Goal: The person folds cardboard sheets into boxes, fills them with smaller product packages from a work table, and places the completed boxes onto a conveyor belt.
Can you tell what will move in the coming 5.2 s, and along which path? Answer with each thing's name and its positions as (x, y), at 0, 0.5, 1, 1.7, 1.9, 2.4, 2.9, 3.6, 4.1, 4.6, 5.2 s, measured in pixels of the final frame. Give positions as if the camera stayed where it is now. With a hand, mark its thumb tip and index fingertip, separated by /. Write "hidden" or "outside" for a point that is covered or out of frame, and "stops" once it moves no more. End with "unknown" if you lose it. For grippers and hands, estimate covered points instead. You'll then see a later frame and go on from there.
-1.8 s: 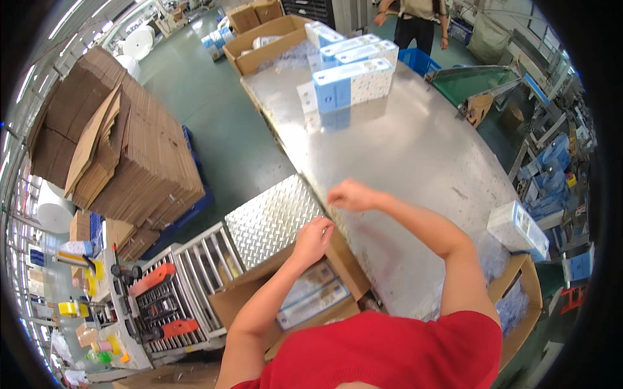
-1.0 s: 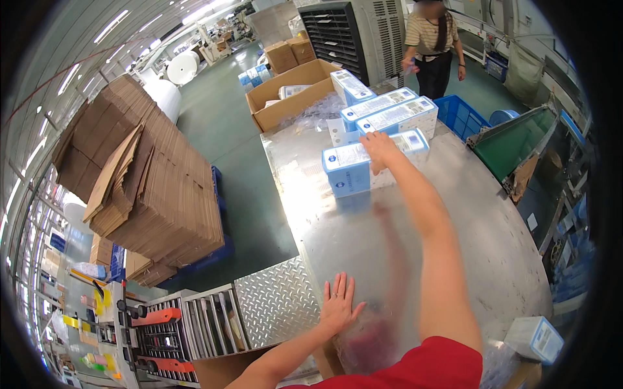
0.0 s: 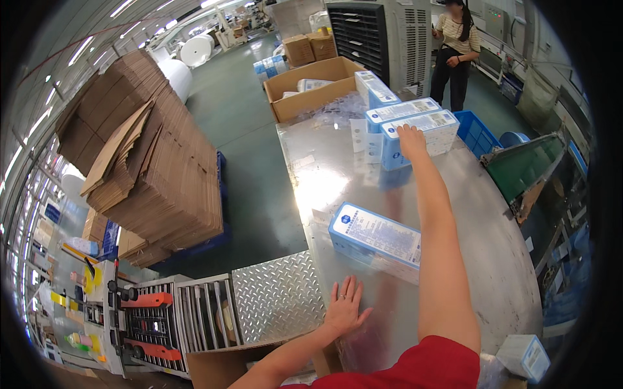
blue and white tissue pack: (382, 241) (382, 241) (382, 241) (382, 245) (373, 266) (199, 353) outside stops
blue and white tissue pack: (420, 138) (412, 145) (399, 186) (527, 252) (518, 284) (451, 331) (216, 363) (280, 346) (283, 342) (289, 347) (289, 347)
left hand: (371, 308)/(360, 283) (371, 309)/(360, 283) (370, 309)/(358, 282) (380, 262)/(402, 228) (372, 271)/(389, 251) (199, 375)/(185, 346) (301, 377)/(298, 362) (270, 372)/(261, 349) (267, 353)/(265, 339) (252, 363)/(251, 347) (316, 341)/(317, 325)
right hand: (403, 142)/(400, 132) (397, 159)/(400, 126) (387, 189)/(389, 151) (545, 254)/(539, 230) (534, 294)/(530, 269) (487, 351)/(481, 320) outside/(265, 363) (303, 356)/(303, 346) (415, 364)/(417, 362) (373, 369)/(372, 365) (367, 361)/(368, 354)

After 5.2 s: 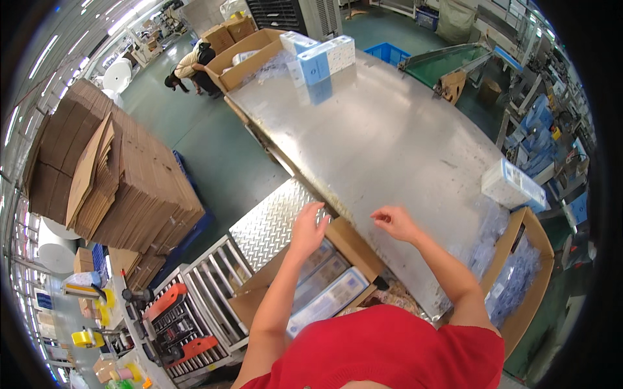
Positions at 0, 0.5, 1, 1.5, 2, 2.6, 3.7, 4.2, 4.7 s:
blue and white tissue pack: (326, 60) (326, 60) (325, 59) (320, 65) (311, 106) (362, 104) (298, 267) (290, 306) (290, 306)
left hand: (327, 217)/(320, 205) (340, 170)/(325, 153) (340, 177)/(325, 160) unknown
right hand: (376, 223)/(373, 217) (376, 134)/(370, 126) (313, 60)/(305, 53) (302, 77)/(292, 66) (290, 119)/(272, 96) (377, 90)/(378, 81) (307, 265)/(283, 254) (262, 306)/(241, 292) unknown

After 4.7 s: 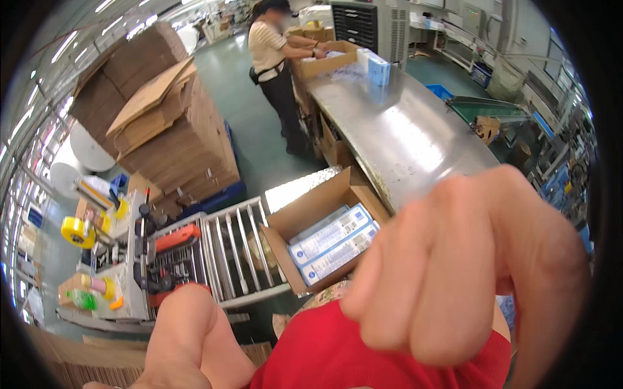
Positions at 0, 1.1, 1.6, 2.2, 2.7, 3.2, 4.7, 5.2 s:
blue and white tissue pack: (517, 211) (517, 211) (517, 211) (517, 211) (517, 211) (517, 211) (507, 193) (411, 126)

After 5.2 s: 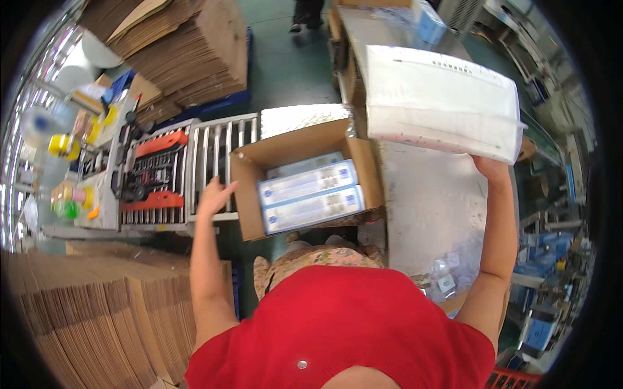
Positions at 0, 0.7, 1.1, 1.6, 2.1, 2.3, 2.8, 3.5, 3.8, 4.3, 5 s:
blue and white tissue pack: (443, 105) (307, 160) (308, 161) (265, 166) (265, 166) (265, 166) (265, 166) hidden hidden hidden hidden
brown cardboard box: (307, 185) (304, 186) (304, 186) (296, 182) (274, 187) (268, 186) (262, 185) (263, 189) (265, 184) (199, 154) (153, 162)
left hand: (236, 184)/(220, 183) (251, 194)/(250, 186) (250, 191)/(250, 185) (237, 192)/(238, 183) (232, 196)/(223, 177) (237, 199)/(225, 177) (259, 250)/(264, 226) (248, 193)/(228, 181) (247, 177)/(237, 164) (193, 148)/(184, 136) (180, 149)/(168, 142)
right hand: (459, 143)/(464, 118) (290, 168)/(286, 153) (322, 175)/(321, 155) (274, 169)/(274, 158) (352, 169)/(355, 174) (331, 167)/(332, 160) (284, 190)/(292, 173) (304, 175)/(311, 170) (320, 168)/(338, 166) (253, 141)/(266, 135) (191, 143)/(203, 129)

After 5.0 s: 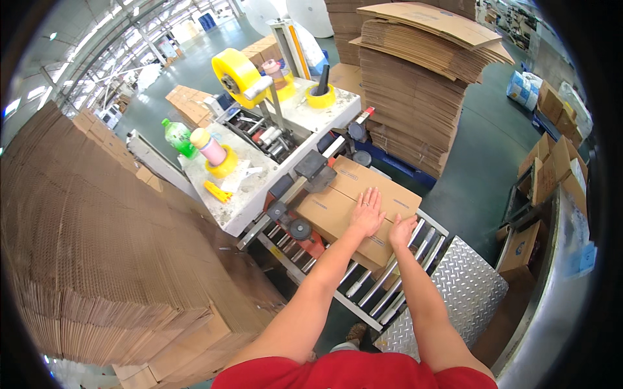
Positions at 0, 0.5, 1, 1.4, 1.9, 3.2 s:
brown cardboard box: (358, 209) (358, 209) (339, 196) (339, 196) hidden hidden
left hand: (385, 214)/(379, 192) (385, 216)/(375, 195) (363, 307)/(363, 294) (348, 348)/(349, 342) (425, 343)/(424, 338) (347, 295)/(346, 295)
right hand: (397, 215)/(417, 214) (383, 226)/(396, 215) (422, 322)/(431, 313) (422, 379)/(425, 376) outside (566, 269)/(570, 257)

